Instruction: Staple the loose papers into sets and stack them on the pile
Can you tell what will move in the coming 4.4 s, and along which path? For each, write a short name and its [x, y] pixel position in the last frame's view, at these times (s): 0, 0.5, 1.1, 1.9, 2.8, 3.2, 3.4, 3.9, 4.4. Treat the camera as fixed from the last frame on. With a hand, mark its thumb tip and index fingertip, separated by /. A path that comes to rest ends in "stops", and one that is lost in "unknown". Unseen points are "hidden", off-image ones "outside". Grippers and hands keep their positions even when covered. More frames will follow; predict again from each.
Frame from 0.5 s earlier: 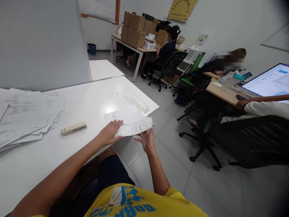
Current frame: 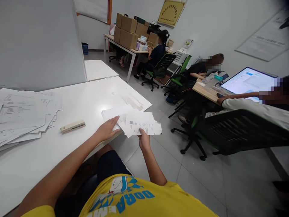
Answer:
beige stapler: [73, 127] [73, 127] [73, 127] [73, 127] [74, 130] [75, 131] [72, 133] [71, 135] hidden
printed paper set with QR code: [143, 124] [113, 122] [69, 138] [69, 144] [101, 131] [100, 131] [97, 131] outside outside
left hand: [119, 130]/[119, 117] [85, 138]/[98, 119] [59, 145]/[60, 141] [44, 147]/[40, 136] [81, 133]/[83, 122] [76, 134]/[86, 125] [76, 135]/[83, 125] [77, 139]/[80, 129] [75, 137]/[78, 125]
right hand: [139, 128]/[144, 123] [119, 124]/[123, 117] [99, 130]/[105, 113] [96, 135]/[94, 131] [118, 125]/[117, 126] [118, 126]/[117, 127] [119, 122]/[118, 122] [46, 118]/[47, 121] [59, 126]/[61, 114]

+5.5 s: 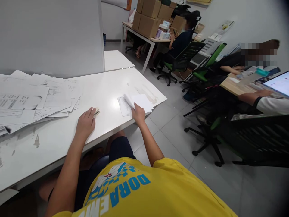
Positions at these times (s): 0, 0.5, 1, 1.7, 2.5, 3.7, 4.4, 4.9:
beige stapler: [92, 115] [91, 113] [91, 113] [92, 115] [93, 117] [92, 120] [88, 119] [89, 120]
blank white paper set: [135, 103] [108, 113] [101, 121] [108, 123] [117, 117] [112, 121] [114, 112] [64, 109]
left hand: [94, 118]/[95, 108] [105, 120]/[105, 111] unknown
right hand: [133, 108]/[135, 103] [109, 131]/[109, 115] [119, 114]/[121, 108] [127, 122]/[123, 120] [131, 122]/[128, 120] [127, 122]/[124, 119] [131, 114]/[129, 112] [114, 110]/[112, 105]

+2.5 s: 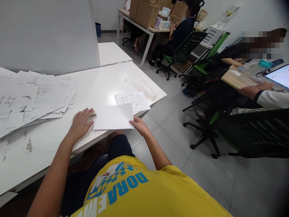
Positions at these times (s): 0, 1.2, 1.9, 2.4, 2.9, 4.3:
blank white paper set: [114, 117] [109, 122] [111, 112] [58, 110] [33, 100] [33, 100]
left hand: [92, 120]/[94, 112] [92, 122]/[96, 116] [86, 121]/[80, 110] [41, 117]/[25, 112] [15, 119]/outside [50, 121]/[47, 113]
right hand: [129, 121]/[126, 119] [124, 121]/[122, 118] [128, 113]/[126, 111] [110, 110]/[108, 104] [122, 109]/[128, 102] [127, 108]/[130, 102]

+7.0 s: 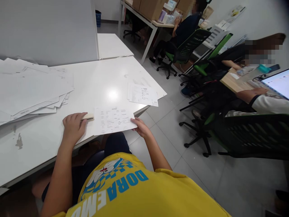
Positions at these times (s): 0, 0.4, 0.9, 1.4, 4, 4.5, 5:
beige stapler: [83, 118] [83, 118] [81, 120] [78, 120] [76, 123] stops
printed paper set with QR code: hidden outside outside outside outside [80, 74] [113, 97]
blank white paper set: [25, 92] [25, 92] [25, 92] [25, 92] [2, 97] [101, 87] [141, 94]
printed form with table: [115, 119] [117, 118] [111, 119] [135, 95] [128, 102] hidden hidden
receipt with bold price: hidden hidden hidden [111, 116] outside hidden hidden
left hand: [85, 119]/[87, 114] [86, 119]/[87, 114] [90, 125]/[92, 117] [93, 131]/[95, 129] outside unknown
right hand: [129, 119]/[131, 119] [132, 120]/[131, 116] [127, 119]/[127, 116] [146, 101]/[148, 98] [24, 98]/[12, 96] [112, 84]/[104, 77] [129, 106]/[123, 101]

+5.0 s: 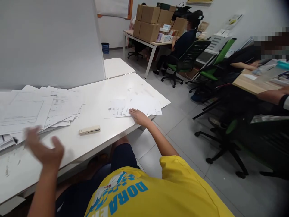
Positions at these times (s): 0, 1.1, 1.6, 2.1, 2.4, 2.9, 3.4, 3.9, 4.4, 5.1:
beige stapler: [89, 130] [89, 130] [90, 130] [92, 130] [92, 130] [92, 133] [89, 133] [88, 137] [88, 137] [89, 133]
printed paper set with QR code: [118, 110] [117, 117] [117, 117] [117, 117] [117, 117] [117, 117] [117, 117] [117, 117] [117, 117] [122, 133]
white paper set with heading: hidden [106, 138] [117, 132] [120, 134] [121, 135] [119, 135] [117, 134] [36, 90] [16, 115] [21, 113]
left hand: [72, 136]/[62, 123] [96, 135]/[98, 127] [89, 129]/[91, 120] [91, 131]/[95, 124] [91, 131]/[94, 124] [97, 138]/[101, 128] [93, 136]/[99, 129] [87, 136]/[90, 127] [84, 134]/[87, 128] [90, 135]/[90, 131]
right hand: [134, 117]/[128, 112] [127, 128]/[123, 128] [130, 131]/[129, 129] [134, 133]/[131, 130] [136, 133]/[133, 129] [133, 133]/[130, 130] [130, 131]/[128, 129] [43, 86]/[33, 82] [36, 111]/[45, 108] [132, 141]/[124, 139]

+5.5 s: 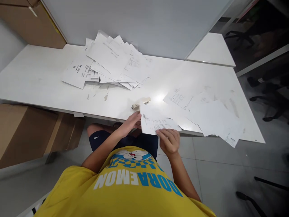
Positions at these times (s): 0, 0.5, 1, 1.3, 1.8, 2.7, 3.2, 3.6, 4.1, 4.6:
beige stapler: [141, 104] [141, 104] [142, 103] [142, 103] [142, 100] [138, 99] [137, 99] [136, 99] [136, 101] [137, 96]
printed paper set with QR code: [158, 122] [155, 110] [163, 109] [169, 110] [164, 114] [157, 111] [173, 106] [153, 62] [114, 60] [120, 55]
left hand: [142, 114]/[148, 113] [145, 112]/[148, 110] [142, 107]/[145, 104] [145, 106]/[149, 99] [139, 102]/[148, 101] [141, 102]/[146, 100] [142, 102]/[146, 97] [143, 104]/[145, 99] [142, 104]/[144, 100] [142, 100]/[145, 96]
right hand: [163, 134]/[156, 132] [173, 119]/[180, 110] [184, 115]/[180, 113] [186, 116]/[183, 115] [179, 119]/[177, 117] [173, 115]/[172, 113] [191, 116]/[189, 115] [169, 79]/[169, 79] [134, 67]/[143, 62] [167, 106]/[165, 102]

